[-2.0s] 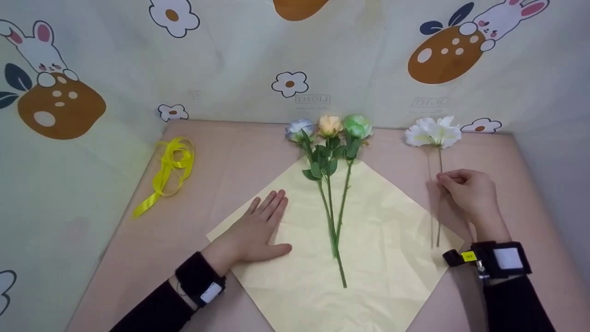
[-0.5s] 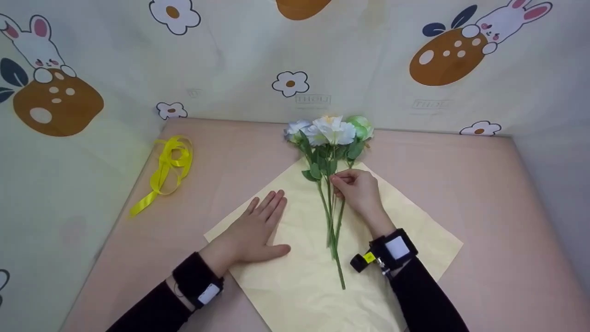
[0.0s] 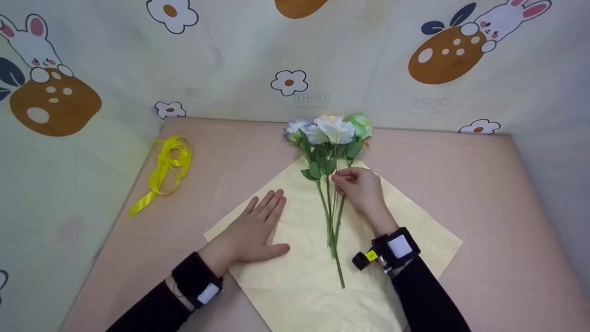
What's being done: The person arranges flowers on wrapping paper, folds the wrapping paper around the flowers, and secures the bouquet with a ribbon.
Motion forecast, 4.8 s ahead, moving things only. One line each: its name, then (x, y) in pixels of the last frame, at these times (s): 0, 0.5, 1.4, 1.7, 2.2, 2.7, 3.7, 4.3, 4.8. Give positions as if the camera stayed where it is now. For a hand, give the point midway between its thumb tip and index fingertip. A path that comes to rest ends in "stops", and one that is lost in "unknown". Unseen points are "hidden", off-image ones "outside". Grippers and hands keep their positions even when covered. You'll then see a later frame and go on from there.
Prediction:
left hand: (283, 223) (283, 223) (291, 285) (284, 305) (287, 296) (284, 290) (290, 259) (317, 296) (322, 303)
right hand: (330, 179) (347, 199) (380, 310) (377, 315) (379, 305) (382, 292) (375, 280) (345, 295) (354, 302)

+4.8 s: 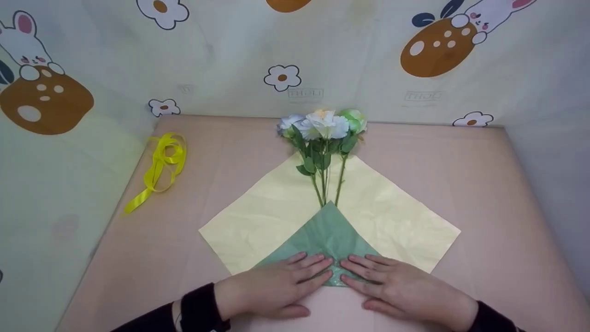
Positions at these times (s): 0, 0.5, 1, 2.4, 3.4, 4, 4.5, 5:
yellow and green wrapping paper: (329, 231) (330, 231) (330, 231) (328, 231) (337, 226) (354, 219) (355, 219) (359, 219)
left hand: (318, 296) (307, 297) (259, 295) (267, 283) (270, 257) (313, 233) (326, 228) (353, 226)
right hand: (349, 294) (359, 298) (400, 297) (320, 288) (315, 285) (318, 288) (327, 289) (334, 296)

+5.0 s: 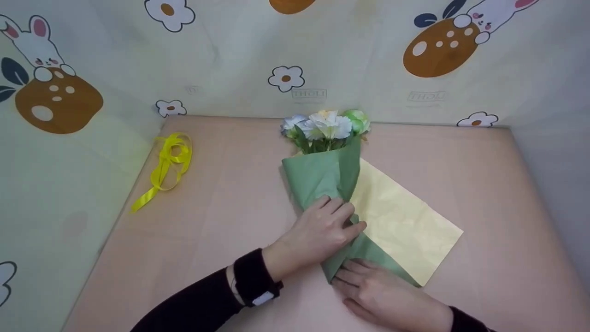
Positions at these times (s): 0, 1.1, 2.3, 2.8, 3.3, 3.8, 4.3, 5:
left hand: (355, 225) (339, 221) (328, 222) (333, 227) (333, 221) (335, 231) (341, 244) (340, 251)
right hand: (336, 295) (332, 285) (334, 278) (334, 274) (359, 279) (368, 279) (359, 268) (356, 269)

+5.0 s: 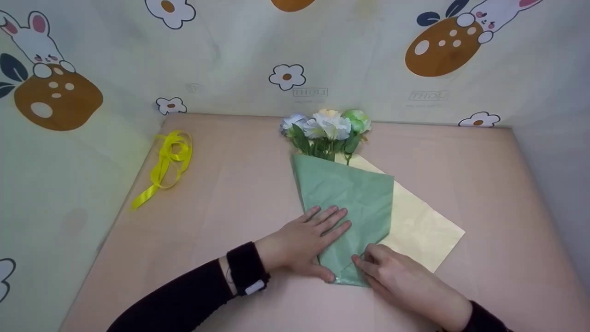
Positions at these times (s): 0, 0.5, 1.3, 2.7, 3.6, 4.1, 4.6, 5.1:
left hand: (339, 250) (330, 247) (303, 190) (301, 183) (306, 195) (300, 183) (318, 215) (318, 231)
right hand: (355, 269) (355, 269) (336, 283) (328, 301) (328, 302) (337, 263) (341, 213) (351, 222)

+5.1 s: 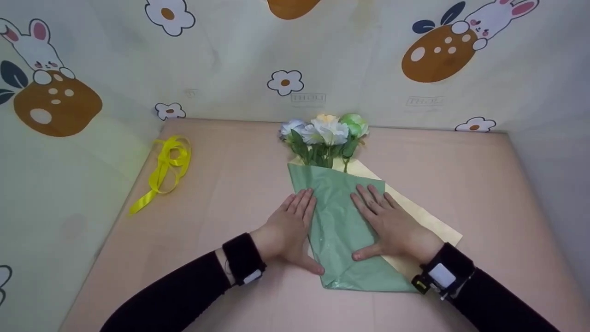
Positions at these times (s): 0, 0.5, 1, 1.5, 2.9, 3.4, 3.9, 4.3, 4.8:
yellow and green wrapping paper: (356, 226) (356, 227) (357, 227) (360, 227) (361, 227) (359, 223) (356, 222) (341, 213) (329, 217)
left hand: (317, 236) (317, 238) (329, 245) unknown
right hand: (349, 227) (357, 228) (364, 228) (431, 219) (417, 240) (385, 277) (361, 254) (350, 243) (338, 238)

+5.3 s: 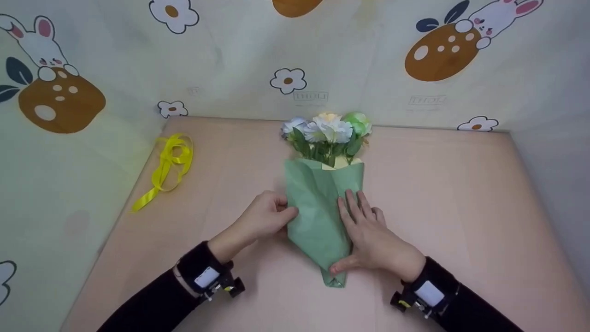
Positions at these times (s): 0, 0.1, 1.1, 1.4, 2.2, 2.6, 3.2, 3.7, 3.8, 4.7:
left hand: (291, 220) (286, 222) (300, 250) (280, 248) (304, 267) (329, 284) (327, 291) (329, 272) (326, 248) (286, 207)
right hand: (330, 235) (329, 230) (321, 233) (324, 237) (325, 240) (327, 240) (342, 189) (343, 195) (341, 201) (326, 224)

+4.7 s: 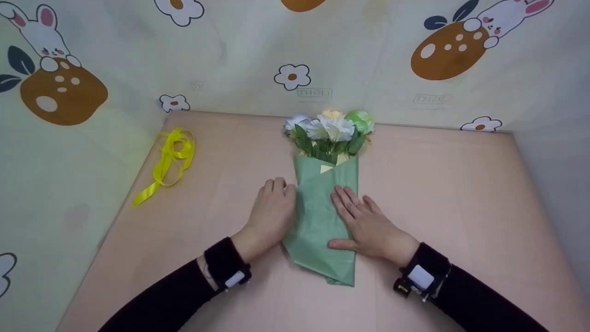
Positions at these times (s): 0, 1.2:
left hand: (288, 204) (335, 273)
right hand: (328, 222) (337, 184)

